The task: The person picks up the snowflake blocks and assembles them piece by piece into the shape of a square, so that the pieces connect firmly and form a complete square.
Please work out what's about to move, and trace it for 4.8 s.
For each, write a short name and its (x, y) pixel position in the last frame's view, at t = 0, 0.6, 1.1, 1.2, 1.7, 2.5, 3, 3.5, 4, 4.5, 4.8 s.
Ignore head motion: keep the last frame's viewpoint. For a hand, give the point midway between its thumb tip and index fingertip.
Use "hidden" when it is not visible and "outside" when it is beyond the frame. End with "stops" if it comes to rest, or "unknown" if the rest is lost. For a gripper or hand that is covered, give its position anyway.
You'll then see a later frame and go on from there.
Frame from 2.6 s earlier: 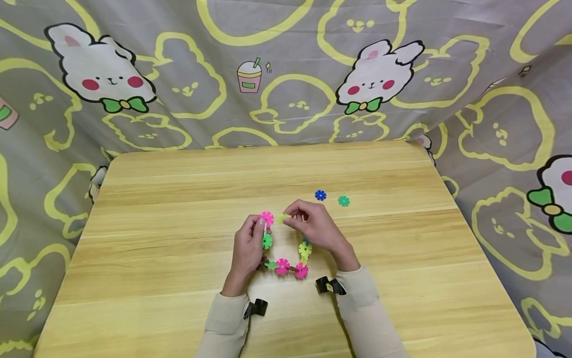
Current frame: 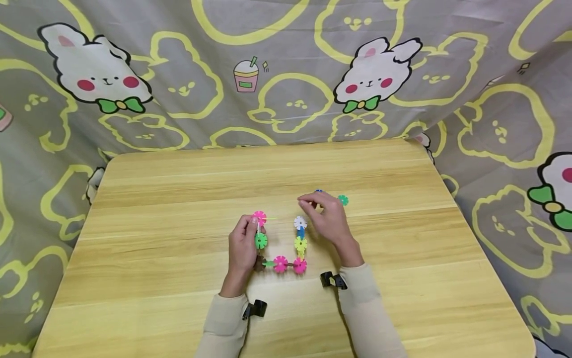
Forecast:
teal green snowflake block: (343, 200) (342, 199) (341, 198) (342, 198) (343, 202) (341, 205) (340, 206) (337, 207) (318, 202) (313, 204) (305, 205)
right hand: (300, 203) (324, 196) (333, 196) (336, 196) (341, 199) (340, 205) (337, 206) (332, 207) (317, 203) (310, 203) (303, 203)

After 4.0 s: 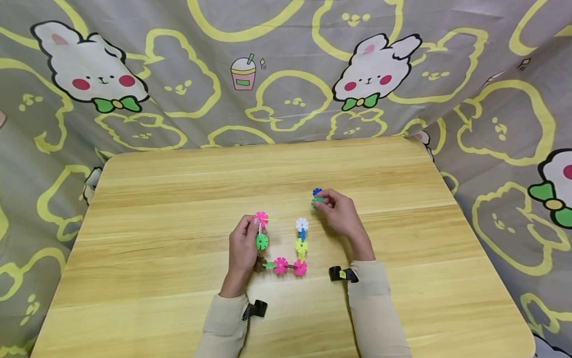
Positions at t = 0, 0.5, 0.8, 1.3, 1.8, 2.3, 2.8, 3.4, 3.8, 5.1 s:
teal green snowflake block: (317, 201) (312, 203) (304, 204) (294, 212) (286, 217) (285, 218) (281, 217) (277, 217) stops
left hand: (260, 223) (260, 223) (260, 223) (259, 222) (260, 222) (262, 222) (259, 222) (256, 217) (268, 217) (271, 220)
right hand: (316, 201) (309, 202) (302, 202) (290, 211) (283, 217) (281, 218) (277, 216) (276, 213) (275, 216) (309, 198)

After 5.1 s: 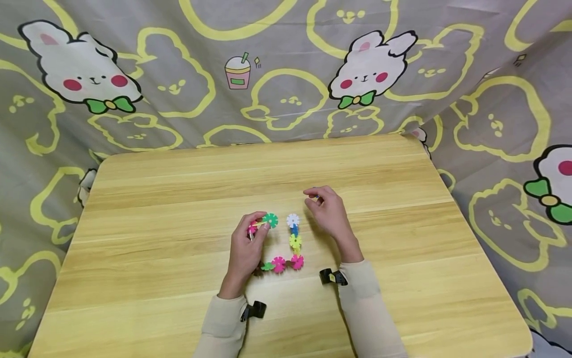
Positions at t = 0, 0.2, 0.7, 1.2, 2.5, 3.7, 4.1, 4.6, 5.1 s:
dark blue snowflake block: hidden hidden (314, 195) (316, 200) (318, 207) (292, 205) (286, 211) (284, 214) (283, 217)
right hand: (306, 198) (308, 197) (311, 196) (313, 200) (315, 207) (291, 206) (284, 213) (283, 217) (280, 221)

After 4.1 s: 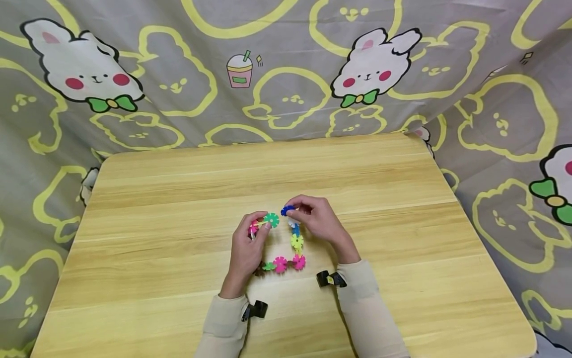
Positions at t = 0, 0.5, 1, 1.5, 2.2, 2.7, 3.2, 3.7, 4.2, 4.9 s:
dark blue snowflake block: (288, 211) (286, 213) (285, 216) (281, 218) (279, 218) stops
right hand: (286, 212) (284, 216) (282, 220) (279, 221) (276, 221) (291, 202) (288, 208) stops

